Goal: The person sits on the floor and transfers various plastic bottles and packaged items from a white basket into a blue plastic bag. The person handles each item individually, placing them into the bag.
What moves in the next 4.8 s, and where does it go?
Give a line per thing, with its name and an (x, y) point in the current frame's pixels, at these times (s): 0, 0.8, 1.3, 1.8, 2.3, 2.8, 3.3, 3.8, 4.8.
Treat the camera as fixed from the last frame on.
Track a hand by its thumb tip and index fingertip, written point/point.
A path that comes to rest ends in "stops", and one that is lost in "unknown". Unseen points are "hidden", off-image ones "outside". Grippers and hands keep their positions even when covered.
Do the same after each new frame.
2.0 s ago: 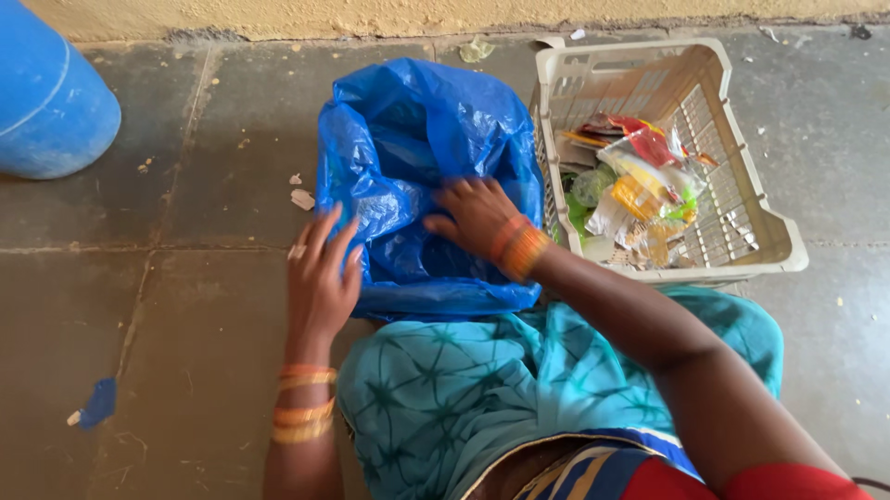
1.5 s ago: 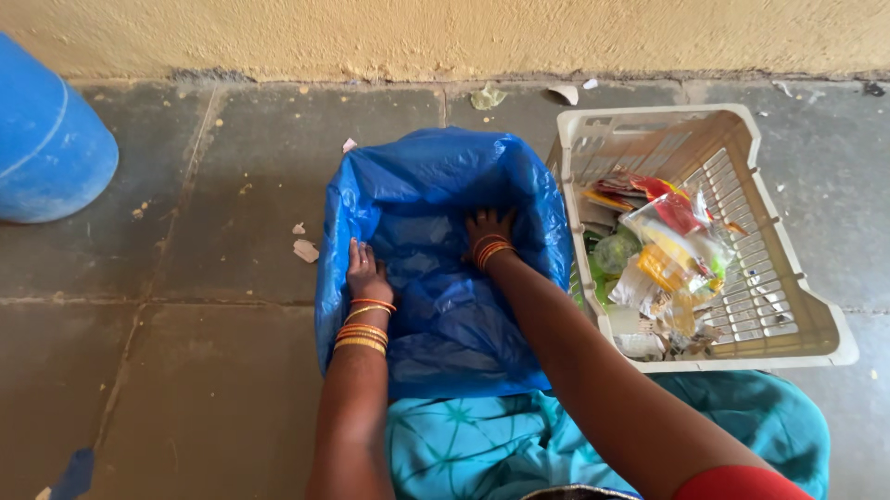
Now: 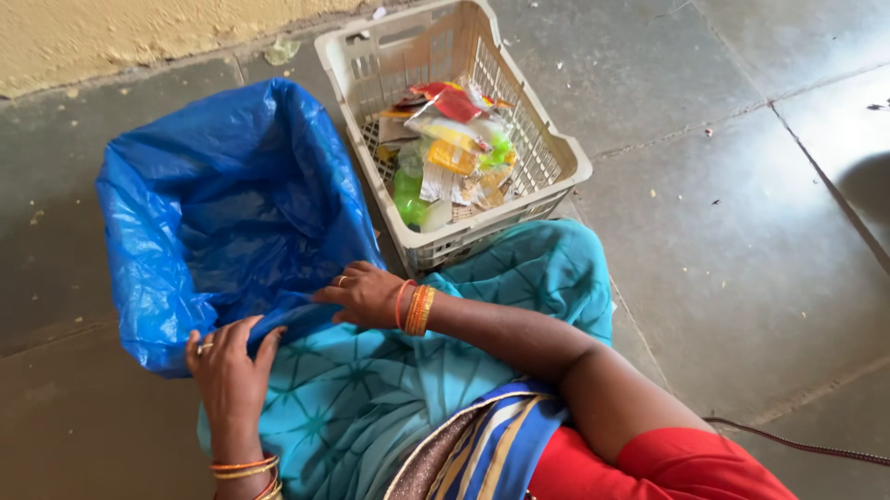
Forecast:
bin lined with blue plastic bag: (236, 225) (235, 220) (238, 218) (238, 234) (245, 237) (242, 231) (243, 206) stops
white plastic basket: (449, 128) (432, 147) (442, 145) (449, 155) (454, 164) (434, 149) stops
clear bottle with teal label: (414, 153) (414, 153) (414, 153) (414, 153) (414, 153) (414, 153) (418, 141) (422, 126) (242, 229)
left hand: (280, 331)/(260, 321) (281, 324)/(242, 311) (321, 315)/(295, 295) (325, 300)/(309, 294) (336, 313)/(322, 303) (344, 313)/(324, 308) (342, 312)/(325, 306) (339, 295)/(313, 274) (249, 261)/(201, 253)
right hand: (336, 322)/(315, 295) (403, 282)/(401, 266) (411, 274)/(406, 258) (422, 261)/(420, 253) (435, 280)/(427, 267) (451, 222)/(453, 217) (416, 201)/(386, 183) (456, 122)/(468, 78) (443, 265)/(434, 255)

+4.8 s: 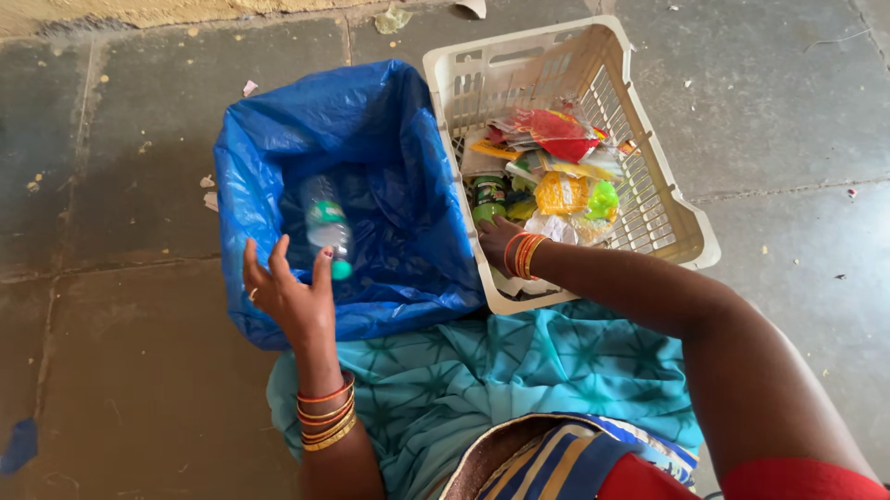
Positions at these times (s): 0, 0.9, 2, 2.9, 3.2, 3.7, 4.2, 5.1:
green soda bottle: (488, 203) (493, 199) (518, 250) (412, 202) (347, 205) (387, 236) stops
green soda bottle: (601, 200) (601, 200) (601, 200) (601, 200) (601, 200) (574, 177) (556, 160) hidden
red foil tea packet with yellow stripe: (559, 135) (559, 135) (559, 135) (559, 135) (559, 135) (512, 141) (472, 166) (472, 166)
left hand: (326, 250)/(281, 236) (327, 255)/(312, 247) (358, 259)/(355, 252) (402, 260)/(361, 209) (358, 246)/(315, 229) (397, 261)/(381, 239) (393, 253)/(381, 233) (398, 259)/(388, 237)
right hand: (512, 268)/(504, 254) (498, 236)/(509, 184) (505, 250)/(503, 212) (519, 141)/(509, 133) (548, 172)/(567, 166) (531, 180)/(556, 171) (531, 197)/(554, 149) (514, 210)/(543, 171)

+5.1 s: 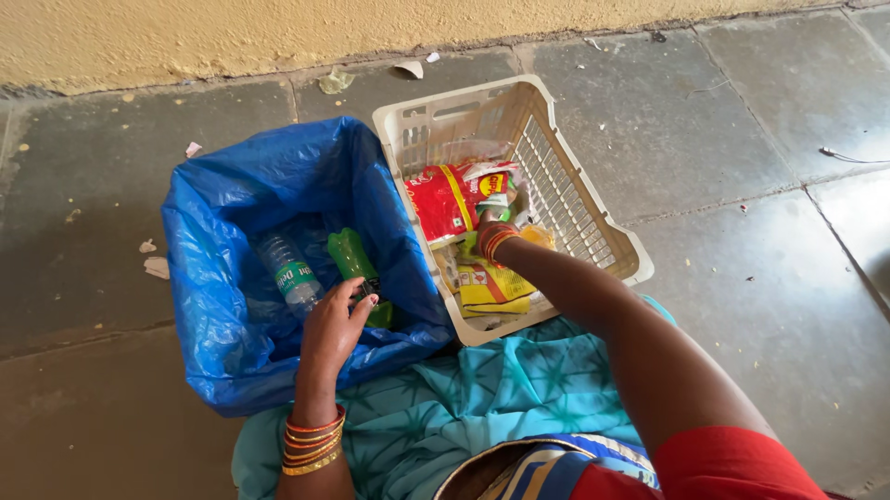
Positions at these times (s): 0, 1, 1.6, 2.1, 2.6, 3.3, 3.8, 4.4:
green soda bottle: hidden (523, 177) (491, 203) (324, 218) (306, 250) stops
red foil tea packet with yellow stripe: (442, 201) (442, 201) (442, 201) (442, 201) (459, 210) (462, 220) (432, 307) (485, 182)
left hand: (374, 297)/(361, 278) (366, 290)/(354, 277) (390, 294)/(370, 261) (331, 281)/(287, 256) (325, 299)/(289, 283) (339, 307)/(306, 287) (342, 306)/(313, 287) (343, 307)/(315, 288)
right hand: (470, 247)/(490, 210) (518, 156)/(548, 112) (511, 149)/(532, 127) (430, 159)/(418, 150) (461, 264)/(454, 252) (451, 224)/(479, 175) (468, 328)/(429, 286) (488, 179)/(489, 160)

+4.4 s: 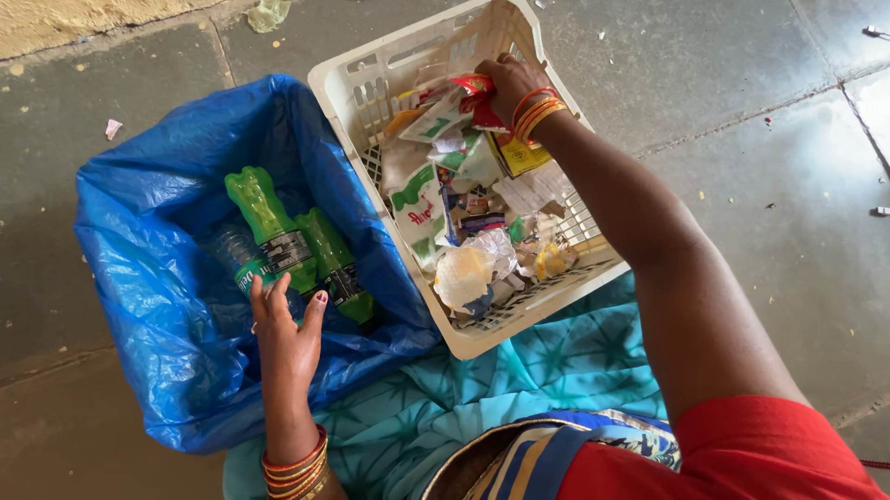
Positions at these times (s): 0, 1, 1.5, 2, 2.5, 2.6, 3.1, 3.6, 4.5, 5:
white and red Ruchi Gold pouch: (449, 180) (449, 180) (456, 166) (465, 150) (475, 130) (478, 126) (507, 120) (510, 97) (316, 289) (266, 286)
red foil tea packet with yellow stripe: (476, 100) (479, 182) hidden hidden hidden hidden hidden hidden hidden hidden
left hand: (323, 294)/(287, 274) (325, 295)/(289, 273) (327, 295)/(292, 275) (325, 291)/(287, 270) (321, 289)/(288, 270) (316, 287)/(285, 270) (287, 322)/(280, 303) (414, 373)/(415, 358) (325, 323)/(290, 297) (218, 315)/(117, 340)
right hand: (478, 101)/(478, 74) (466, 298)/(447, 292) (431, 101)/(429, 100) (464, 220)/(453, 206) (477, 170)/(493, 149) (486, 157)/(502, 153) (559, 112)/(554, 95) (563, 116)/(571, 121) (503, 229)/(486, 218) (465, 224)/(448, 204)

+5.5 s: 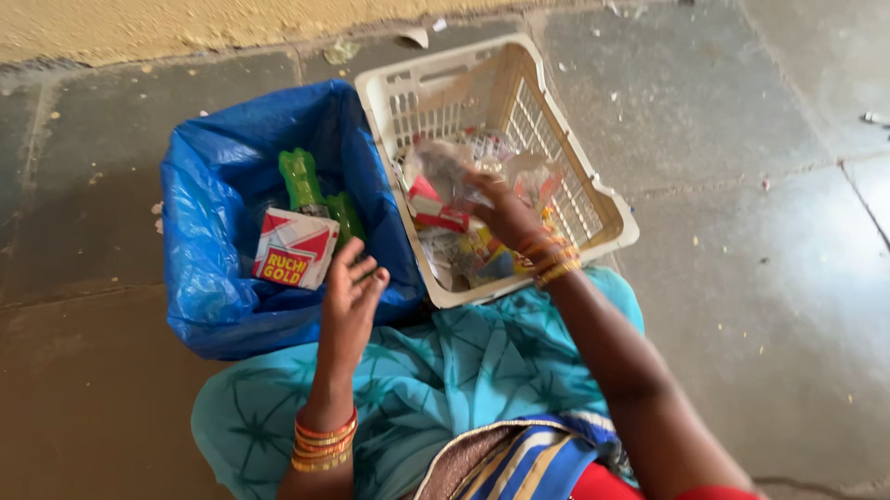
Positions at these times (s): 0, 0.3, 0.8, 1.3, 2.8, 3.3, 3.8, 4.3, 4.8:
red Gippi snack packet: (452, 176) (480, 183) (402, 268) (247, 195) (318, 211) stops
red foil tea packet with yellow stripe: hidden hidden hidden hidden (371, 205) (395, 248) (284, 218) (284, 200) (273, 218)
clear pouch with yellow and blue edges: hidden hidden hidden hidden (389, 137) (389, 137) (389, 137) (423, 141) (436, 149)
left hand: (380, 276)/(359, 244) (421, 293)/(436, 276) (382, 280)/(384, 262) (232, 215)/(219, 202) (395, 255)/(409, 237) (388, 256)/(396, 253) (252, 246)/(258, 230) (282, 241)/(283, 213) (318, 240)/(296, 218)
right hand: (471, 210)/(468, 183) (538, 190)/(546, 157) (454, 290)/(449, 287) (516, 162)/(507, 152) (458, 244)/(457, 200) (459, 248)/(449, 238) (449, 180)/(443, 173) (445, 166)/(445, 152) (491, 164)/(488, 143)

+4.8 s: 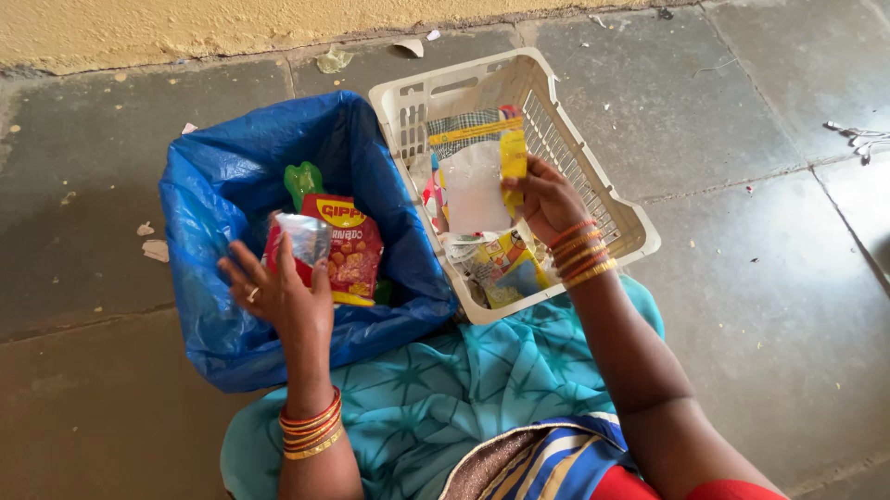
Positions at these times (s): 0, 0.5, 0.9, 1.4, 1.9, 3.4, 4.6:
red foil tea packet with yellow stripe: (302, 247) (294, 289) stops
clear pouch with yellow and blue edges: (476, 171) (416, 260) (432, 273) (309, 260) (313, 255) (315, 240) (315, 240)
yellow packet: (509, 268) (509, 268) (509, 268) (509, 268) (500, 273) (432, 219) (324, 260)
left hand: (331, 263)/(308, 240) (397, 265)/(399, 244) (401, 272)/(410, 250) (259, 272)/(262, 262) (297, 284)/(242, 276) (424, 273)/(403, 225) (270, 276)/(219, 265)
right hand: (512, 179)/(504, 157) (428, 327)/(417, 304) (470, 262)/(468, 230) (537, 186)/(531, 183) (499, 261)/(488, 227) (509, 242)/(489, 228) (497, 193)/(491, 191)

